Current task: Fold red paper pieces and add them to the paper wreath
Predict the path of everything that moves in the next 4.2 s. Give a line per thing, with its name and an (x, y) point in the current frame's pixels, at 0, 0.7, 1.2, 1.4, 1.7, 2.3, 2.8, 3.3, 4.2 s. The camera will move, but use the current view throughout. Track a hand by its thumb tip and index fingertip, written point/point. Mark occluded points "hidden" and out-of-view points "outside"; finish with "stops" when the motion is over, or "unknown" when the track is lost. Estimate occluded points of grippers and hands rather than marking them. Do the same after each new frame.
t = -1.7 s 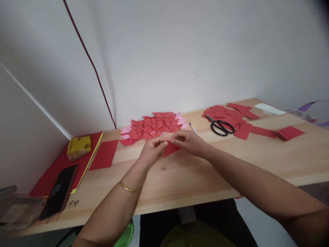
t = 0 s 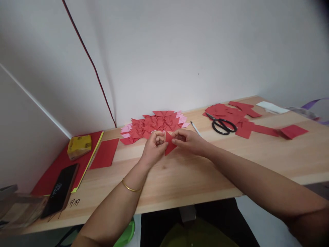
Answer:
folded red paper triangle: (170, 143) (170, 143) (169, 140) (172, 144) (173, 146) (172, 138) (168, 135) (172, 137) (171, 139)
left hand: (170, 143)/(164, 136) (168, 142)/(167, 143) (162, 137)/(160, 138) (169, 141)/(168, 142) (169, 142)/(169, 144) (161, 135)/(161, 134) (167, 139)/(165, 138) (173, 144)/(173, 143) (173, 145)/(173, 144)
right hand: (173, 142)/(175, 142) (173, 140)/(175, 141) (176, 138)/(175, 136) (173, 142)/(171, 142) (175, 143)/(177, 146) (180, 137)/(182, 139) (172, 146)/(175, 146) unknown

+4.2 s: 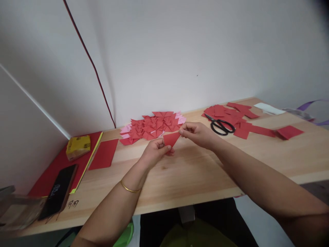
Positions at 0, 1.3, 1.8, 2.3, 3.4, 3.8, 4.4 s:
folded red paper triangle: (171, 139) (169, 140) (165, 138) (161, 136) (164, 138) (164, 139) (167, 143)
black scissors: (220, 125) (220, 125) (220, 125) hidden (177, 135) (183, 134) (178, 145)
left hand: (172, 145)/(172, 144) (167, 138)/(165, 139) (161, 136)/(157, 140) (158, 135)/(152, 141) (161, 135)/(159, 138) (160, 135)/(156, 137) (164, 138)/(162, 137)
right hand: (180, 132)/(182, 136) (175, 141)/(179, 142) (186, 131)/(187, 133) unknown

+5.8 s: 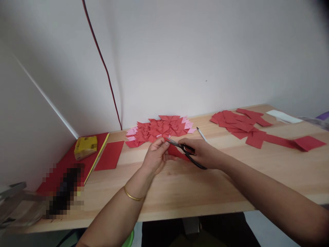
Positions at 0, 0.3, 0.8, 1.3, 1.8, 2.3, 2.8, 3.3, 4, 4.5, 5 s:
folded red paper triangle: (175, 151) (175, 151) (174, 152) (175, 152) (173, 147) (169, 142) (172, 143) (174, 143) (175, 142) (174, 144) (176, 149)
black scissors: (187, 151) (186, 151) (186, 151) (187, 152) (201, 132) (215, 131) (230, 131) stops
left hand: (171, 143)/(171, 144) (170, 143)/(170, 145) (171, 144)/(170, 145) (172, 145)/(170, 146) (168, 142)/(165, 144) (167, 142)/(160, 143) (175, 146)/(171, 144) (178, 149)/(172, 154) (177, 148)/(172, 153) (177, 149)/(173, 153) (173, 144)/(171, 148)
right hand: (184, 154)/(178, 150) (183, 154)/(177, 149) (182, 154)/(177, 149) (183, 155)/(182, 153) (197, 136)/(197, 130) unknown

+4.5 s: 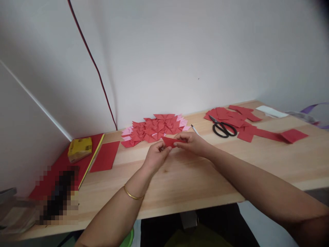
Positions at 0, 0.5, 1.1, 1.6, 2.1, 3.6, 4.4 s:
folded red paper triangle: (169, 142) (171, 146) (172, 134) (172, 139) (169, 142) (166, 142) (166, 142)
left hand: (172, 147)/(168, 151) (168, 142)/(166, 146) (165, 141)/(161, 141) (165, 140)/(164, 143) (161, 138)/(162, 142) (170, 147)/(169, 146) (171, 148)/(170, 144)

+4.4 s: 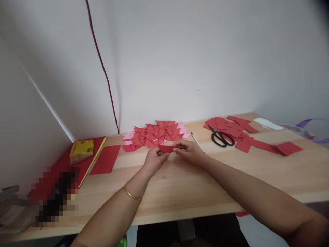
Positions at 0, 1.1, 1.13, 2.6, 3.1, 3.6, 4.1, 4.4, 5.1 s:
folded red paper triangle: (166, 148) (171, 152) (172, 153) (172, 154) (169, 150) (167, 149) (167, 150) (166, 148) (170, 147)

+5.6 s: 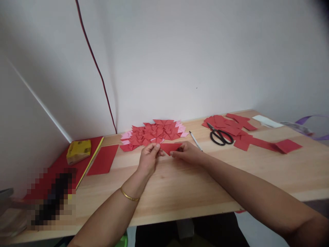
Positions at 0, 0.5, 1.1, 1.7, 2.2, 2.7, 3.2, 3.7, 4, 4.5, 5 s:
folded red paper triangle: (169, 148) (168, 148) (166, 146) (165, 149) (169, 147) (169, 146) (170, 146) (167, 146) (165, 144) (169, 148) (175, 157)
left hand: (160, 145)/(160, 149) (167, 150)/(164, 154) (167, 151)/(166, 152) (170, 155)/(169, 152) (169, 153)/(168, 154) (166, 150)/(163, 153) (164, 148)/(162, 147) (169, 150)/(167, 152) (167, 150)/(164, 153) (167, 149)/(166, 152) (170, 153)/(169, 157)
right hand: (171, 154)/(168, 155) (171, 150)/(173, 151) (172, 149)/(175, 151) (179, 150)/(179, 152) (172, 151)/(174, 152) (169, 154)/(168, 155) (170, 153)/(170, 155) (172, 150)/(175, 152) (175, 145)/(178, 150) (171, 153)/(176, 153) (173, 146)/(176, 154)

